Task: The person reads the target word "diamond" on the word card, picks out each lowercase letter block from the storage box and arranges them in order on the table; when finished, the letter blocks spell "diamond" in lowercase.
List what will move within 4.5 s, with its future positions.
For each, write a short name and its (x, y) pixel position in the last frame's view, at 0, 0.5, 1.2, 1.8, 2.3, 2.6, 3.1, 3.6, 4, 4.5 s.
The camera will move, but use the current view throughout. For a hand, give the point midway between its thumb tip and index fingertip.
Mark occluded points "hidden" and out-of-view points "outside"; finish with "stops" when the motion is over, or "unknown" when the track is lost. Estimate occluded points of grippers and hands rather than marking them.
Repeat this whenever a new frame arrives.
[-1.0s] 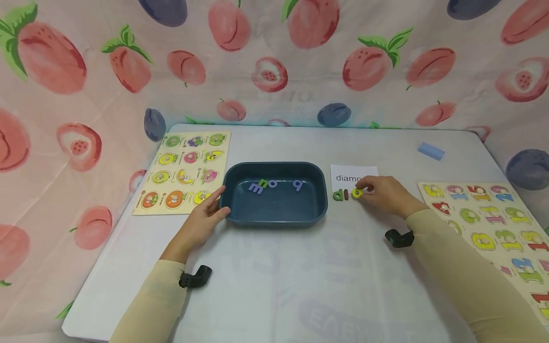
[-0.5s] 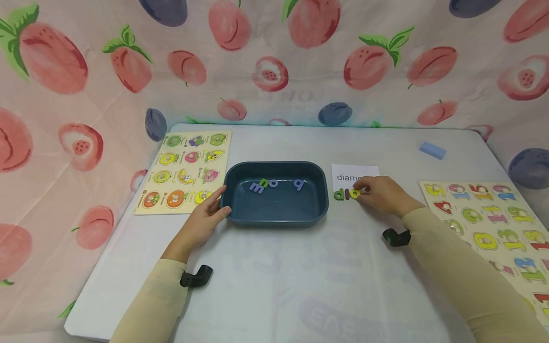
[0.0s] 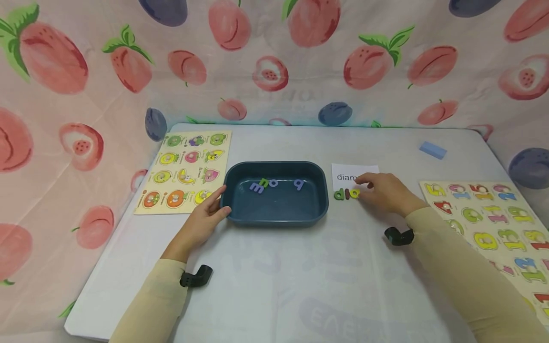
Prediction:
purple letter m: (256, 188) (256, 188) (256, 188) (256, 188) (256, 188) (256, 188) (258, 193) (264, 199) stops
right hand: (358, 188) (347, 172) (286, 186) (265, 195) (262, 196) (262, 196) (263, 198) stops

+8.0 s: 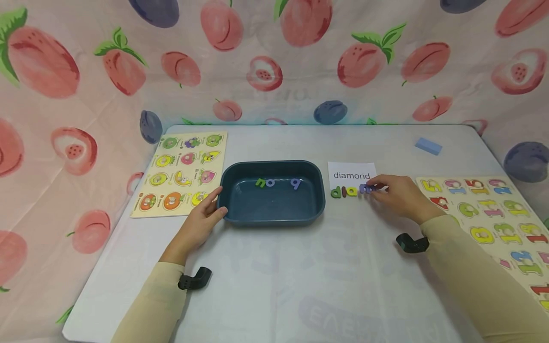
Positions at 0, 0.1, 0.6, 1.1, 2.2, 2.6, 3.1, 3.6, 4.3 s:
right hand: (370, 188) (371, 189) (371, 190) (368, 190) (366, 191) (367, 187) (353, 174) (309, 180) (274, 190)

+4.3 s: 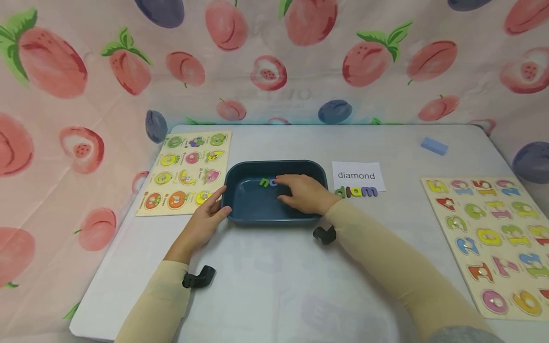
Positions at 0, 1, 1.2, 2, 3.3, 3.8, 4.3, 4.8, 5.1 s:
blue-purple letter o: (274, 183) (277, 186) (279, 190) (280, 195) (323, 181) (352, 178) (375, 179) (383, 185) (383, 187)
right hand: (278, 189) (277, 193) (278, 193) (278, 193) (323, 182) (353, 179) (373, 180) (382, 183) (382, 186)

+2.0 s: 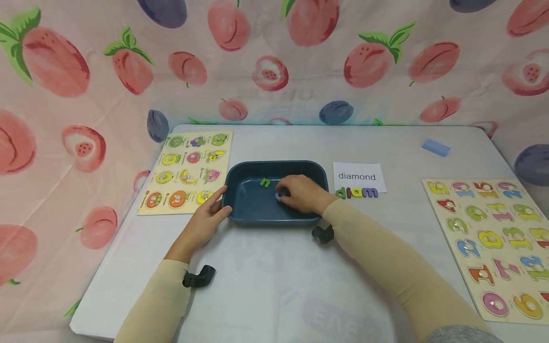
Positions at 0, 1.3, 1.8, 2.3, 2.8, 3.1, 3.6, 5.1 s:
blue-purple letter o: (280, 195) (324, 182) (353, 179) (376, 180) (384, 187) (384, 189) stops
right hand: (279, 194) (324, 183) (354, 180) (374, 181) (383, 184) (383, 187) (382, 191) (380, 191)

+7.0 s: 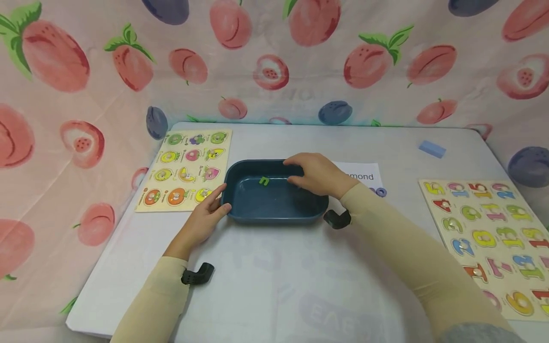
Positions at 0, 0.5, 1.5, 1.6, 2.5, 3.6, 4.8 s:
green letter n: (264, 181) (264, 181) (264, 181) (265, 181) (265, 185) (266, 188) (283, 170)
right hand: (288, 172) (277, 172) (267, 180) (267, 181) (264, 186) (264, 188) (281, 171)

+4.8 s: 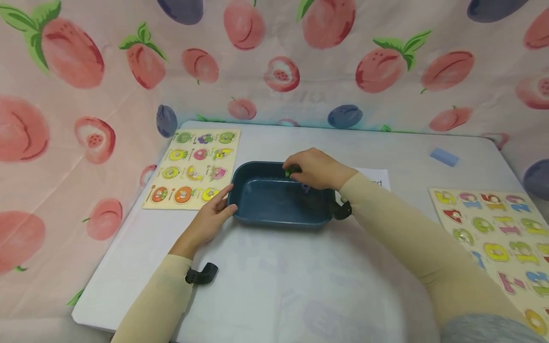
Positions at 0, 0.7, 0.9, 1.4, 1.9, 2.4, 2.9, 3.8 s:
green letter n: (291, 172) (351, 163) (368, 165) (392, 179) (402, 190) (403, 196) stops
right hand: (288, 174) (351, 165) (367, 168) (389, 180) (400, 191) (402, 196) stops

